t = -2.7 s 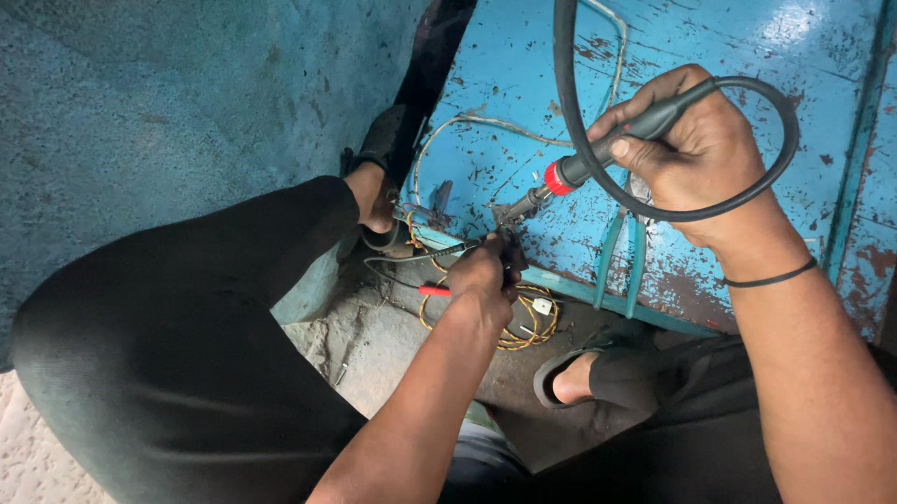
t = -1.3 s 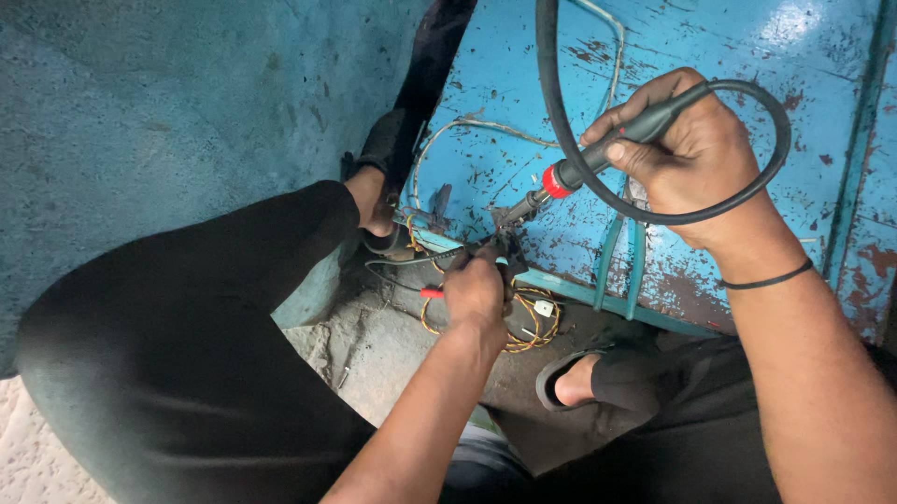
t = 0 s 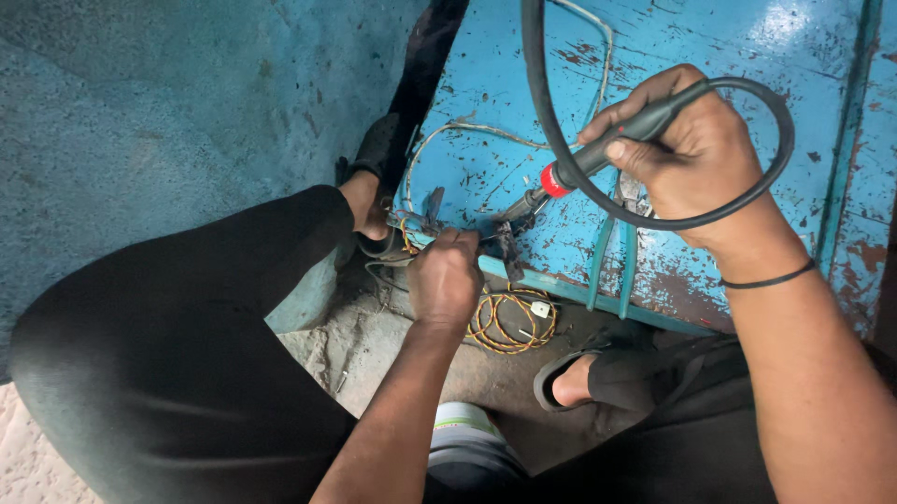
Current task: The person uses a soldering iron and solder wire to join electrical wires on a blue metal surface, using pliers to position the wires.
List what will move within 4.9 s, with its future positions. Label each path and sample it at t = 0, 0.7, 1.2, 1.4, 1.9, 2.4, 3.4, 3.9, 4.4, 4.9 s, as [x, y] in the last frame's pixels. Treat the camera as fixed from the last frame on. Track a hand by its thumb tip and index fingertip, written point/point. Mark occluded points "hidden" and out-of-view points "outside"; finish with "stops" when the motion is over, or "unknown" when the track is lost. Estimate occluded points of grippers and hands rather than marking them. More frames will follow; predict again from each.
black soldering iron with red collar: [594, 158] [603, 160] [606, 153] [602, 150] [586, 155] [580, 145] [573, 137] [563, 142] stops
flat dark metal strip: [509, 251] [505, 248] [496, 228] stops
left hand: [466, 253]/[473, 250] [463, 249]/[469, 245] [461, 227]/[462, 227] [458, 220]/[460, 215] [467, 220]/[466, 214] stops
right hand: [614, 151]/[628, 115] [629, 146]/[641, 117] [631, 143]/[646, 115] [627, 142]/[647, 112] [611, 150]/[627, 114] [602, 139]/[620, 112] [594, 116]/[613, 90] [586, 134]/[600, 101] [574, 141]/[585, 111] [587, 138]/[596, 105]

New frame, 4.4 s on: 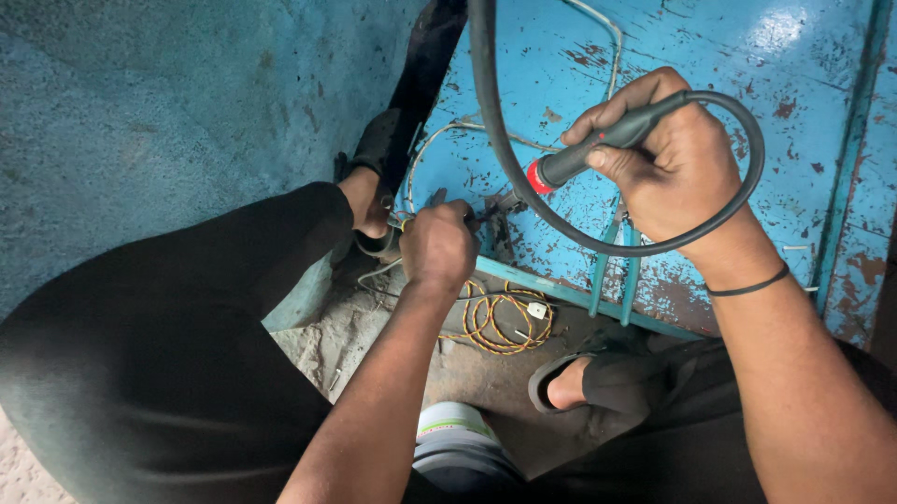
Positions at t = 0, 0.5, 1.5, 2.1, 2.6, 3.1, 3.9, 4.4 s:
black soldering iron with red collar: [576, 158] [581, 157] [585, 159] [591, 158] [601, 150] [586, 158] [598, 152] [578, 171]
right hand: [592, 151]/[608, 121] [606, 149]/[619, 115] [610, 153]/[625, 118] [612, 157]/[628, 122] [628, 147]/[651, 108] [612, 156]/[627, 118] [623, 149]/[642, 114] [597, 170]/[612, 144]

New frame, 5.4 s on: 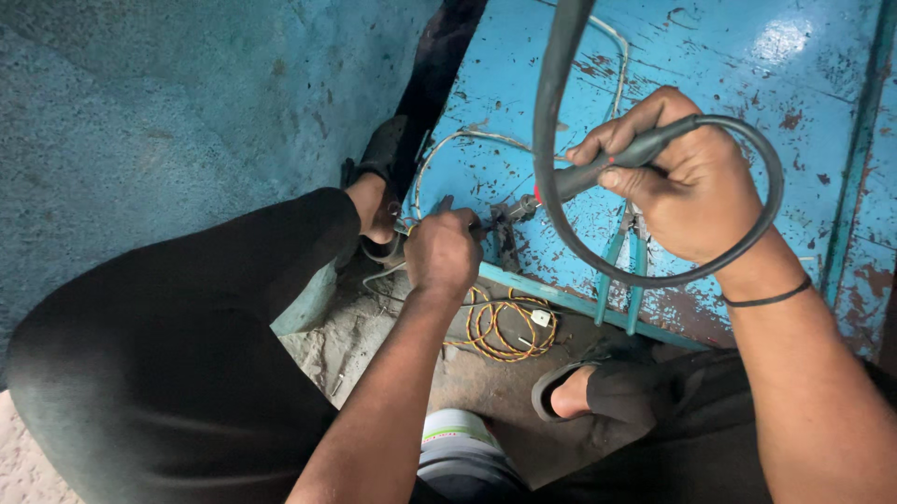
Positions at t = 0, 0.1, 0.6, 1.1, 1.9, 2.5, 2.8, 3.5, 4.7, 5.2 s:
black soldering iron with red collar: [584, 176] [585, 175] [598, 160] [601, 158] [587, 172] [590, 172] [584, 176] [576, 186] [573, 193] [567, 210]
right hand: [604, 176]/[619, 149] [606, 173]/[620, 144] [625, 153]/[651, 127] [626, 151]/[652, 122] [604, 168]/[620, 140] [613, 172]/[628, 150] [605, 174]/[620, 154] [591, 191]/[601, 174] [602, 196]/[610, 183] [594, 231]/[608, 234]

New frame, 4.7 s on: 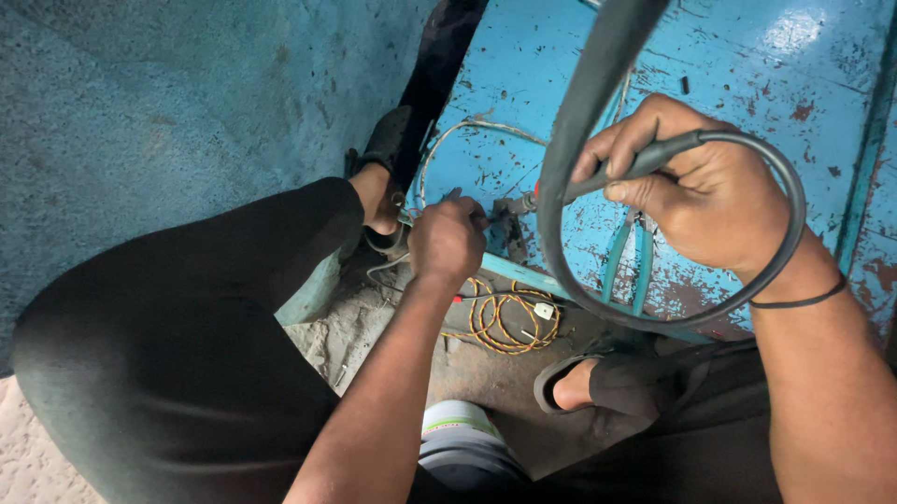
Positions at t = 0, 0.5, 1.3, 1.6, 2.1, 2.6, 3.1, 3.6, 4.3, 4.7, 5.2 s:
black soldering iron with red collar: [582, 186] [576, 203] [589, 190] [589, 189] [592, 178] [598, 170] [683, 114] [873, 118] [761, 95] [761, 124] [755, 133]
flat dark metal strip: [510, 232] [510, 232] [510, 232] [510, 232] [510, 232] [510, 232] [513, 240] [563, 236] [596, 197] [581, 199] [616, 231]
grey cable with red and black leads: [395, 262] [395, 266] [395, 262] [395, 262] [396, 258] [395, 258] [398, 256] [501, 215] [524, 176] [508, 183] [534, 204]
thin silver solder wire: hidden hidden hidden hidden hidden hidden hidden [489, 189] [496, 132] [481, 136] [504, 159]
slim dark probe with round metal end: hidden hidden hidden hidden hidden hidden [564, 198] [571, 206] [584, 185] [563, 191] [594, 224]
left hand: [474, 224]/[479, 220] [482, 221]/[481, 218] [482, 222]/[481, 219] [482, 224]/[483, 220] [483, 230]/[480, 220] [473, 234]/[477, 218] [487, 233]/[479, 224] [510, 223]/[503, 224] [525, 185]/[520, 185] [509, 189]/[506, 193] [534, 211]/[531, 215]
right hand: [612, 189]/[620, 176] [603, 225]/[618, 228] [617, 201]/[620, 200] [616, 198]/[622, 195] [618, 176]/[632, 161] [624, 171]/[640, 146] [732, 86]/[790, 49] outside [694, 137]/[698, 99] [682, 172]/[670, 118] [667, 144]/[670, 113]

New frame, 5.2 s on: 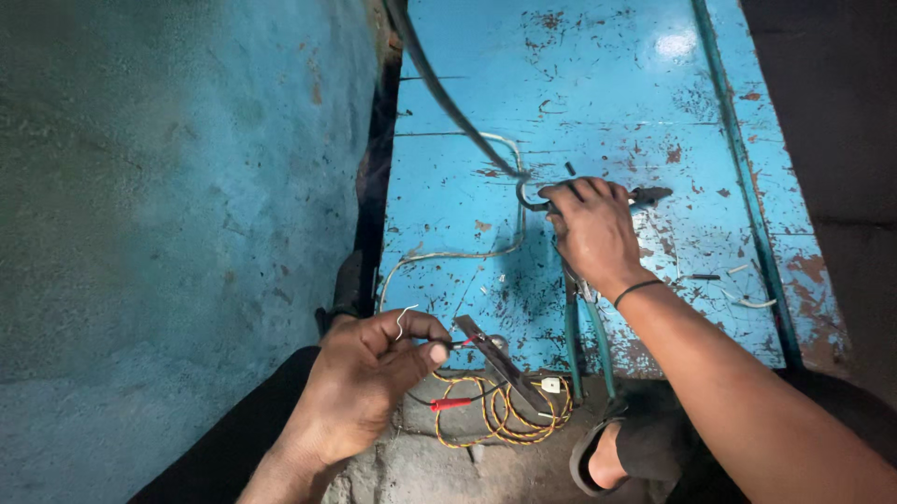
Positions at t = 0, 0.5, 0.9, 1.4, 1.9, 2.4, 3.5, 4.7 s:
black soldering iron with red collar: [610, 200] [613, 202] [599, 215] stops
flat dark metal strip: [502, 364] [502, 363] [494, 342] [537, 361] [530, 278] [562, 369] [588, 465] [507, 332]
grey cable with red and black leads: [442, 346] [434, 342] [430, 337] [422, 342] [403, 352] [412, 374] [444, 439] [460, 349]
thin silver solder wire: [402, 319] [385, 318] [380, 316] [369, 319] [335, 328] [334, 344] [409, 358] [437, 326]
slim dark probe with round metal end: [498, 343] [495, 339] [493, 324] [493, 347] [482, 348] [485, 376] [574, 315] [507, 297]
left hand: [442, 354]/[444, 354] [435, 355]/[439, 345] [430, 351]/[433, 343] [423, 353]/[425, 344] [397, 363]/[401, 353] [403, 384]/[410, 364] [435, 431]/[441, 401] [467, 379]/[440, 363]
right hand: [555, 217]/[545, 194] [555, 216]/[561, 169] [506, 349]/[539, 399] [557, 358]/[632, 413] [528, 320]/[510, 310] [501, 434]/[470, 362] [539, 424]/[514, 364] [523, 322]/[500, 295]

